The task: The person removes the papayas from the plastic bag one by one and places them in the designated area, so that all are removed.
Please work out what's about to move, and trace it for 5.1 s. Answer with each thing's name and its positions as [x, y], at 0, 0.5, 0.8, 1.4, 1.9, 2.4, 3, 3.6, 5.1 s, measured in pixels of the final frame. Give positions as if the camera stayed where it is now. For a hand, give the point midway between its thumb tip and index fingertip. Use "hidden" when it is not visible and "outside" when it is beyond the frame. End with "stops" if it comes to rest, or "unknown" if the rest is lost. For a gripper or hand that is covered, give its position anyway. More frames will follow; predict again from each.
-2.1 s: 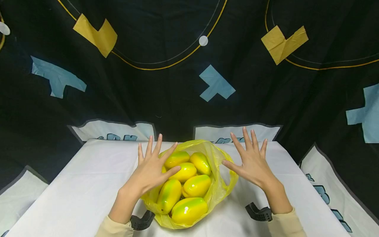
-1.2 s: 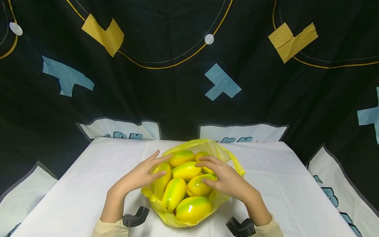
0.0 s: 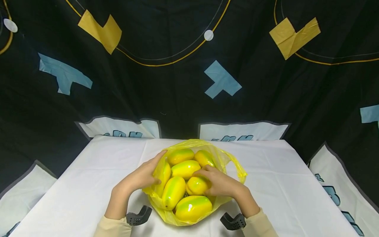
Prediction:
yellow-green papaya: [199, 185] [199, 178] [200, 171] [218, 153] [228, 146] [241, 146] [240, 155] [238, 158] [236, 162]
right hand: [194, 183] [194, 177] [194, 171] [211, 153] [222, 144] [236, 145] [237, 152] [235, 156] [236, 157]

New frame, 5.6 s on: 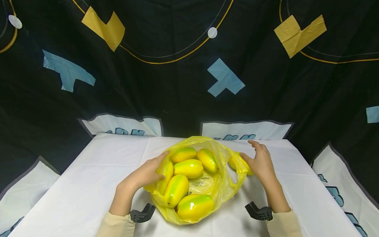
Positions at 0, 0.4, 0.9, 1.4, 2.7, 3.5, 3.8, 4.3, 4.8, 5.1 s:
yellow-green papaya: [195, 207] [195, 207] [195, 207] [195, 207] [193, 206] [196, 197] [197, 190] [203, 174] [215, 160] [228, 155]
right hand: [241, 147] [233, 144] [201, 166] [185, 193] [185, 204] [190, 193] [190, 187] [196, 172] [208, 158] [221, 152]

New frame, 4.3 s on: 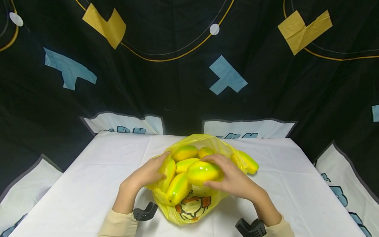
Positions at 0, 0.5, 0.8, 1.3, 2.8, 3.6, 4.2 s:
yellow-green papaya: [205, 173] [216, 159] [230, 153] [244, 150] [258, 151] [258, 156] [257, 156]
right hand: [198, 171] [210, 157] [223, 151] [239, 145] [255, 148] [255, 153] [255, 153]

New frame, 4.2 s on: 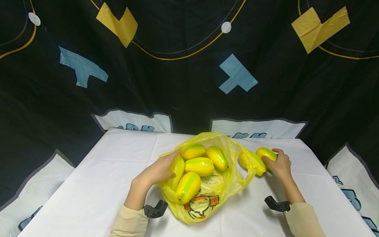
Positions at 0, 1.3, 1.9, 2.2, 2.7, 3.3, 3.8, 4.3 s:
right hand: [264, 153] [245, 141] [208, 157] [196, 166] [188, 175] [184, 181] [184, 181] [189, 178]

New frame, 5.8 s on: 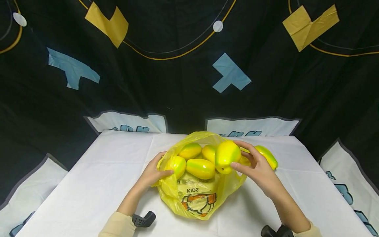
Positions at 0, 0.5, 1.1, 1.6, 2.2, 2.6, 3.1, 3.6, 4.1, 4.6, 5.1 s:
yellow-green papaya: [227, 157] [241, 150] [261, 148] [277, 149] [286, 149] [287, 153] stops
right hand: [228, 152] [243, 145] [263, 142] [277, 144] [287, 145] [287, 149] [285, 152] [283, 150] [283, 150] [281, 149] [270, 142]

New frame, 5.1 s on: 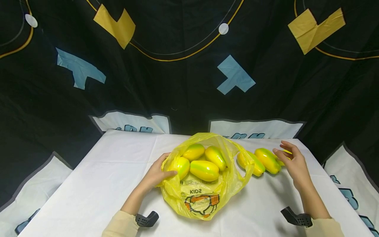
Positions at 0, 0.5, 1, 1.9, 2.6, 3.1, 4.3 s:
right hand: [273, 144] [258, 143] [240, 147] [205, 163] [201, 168] stops

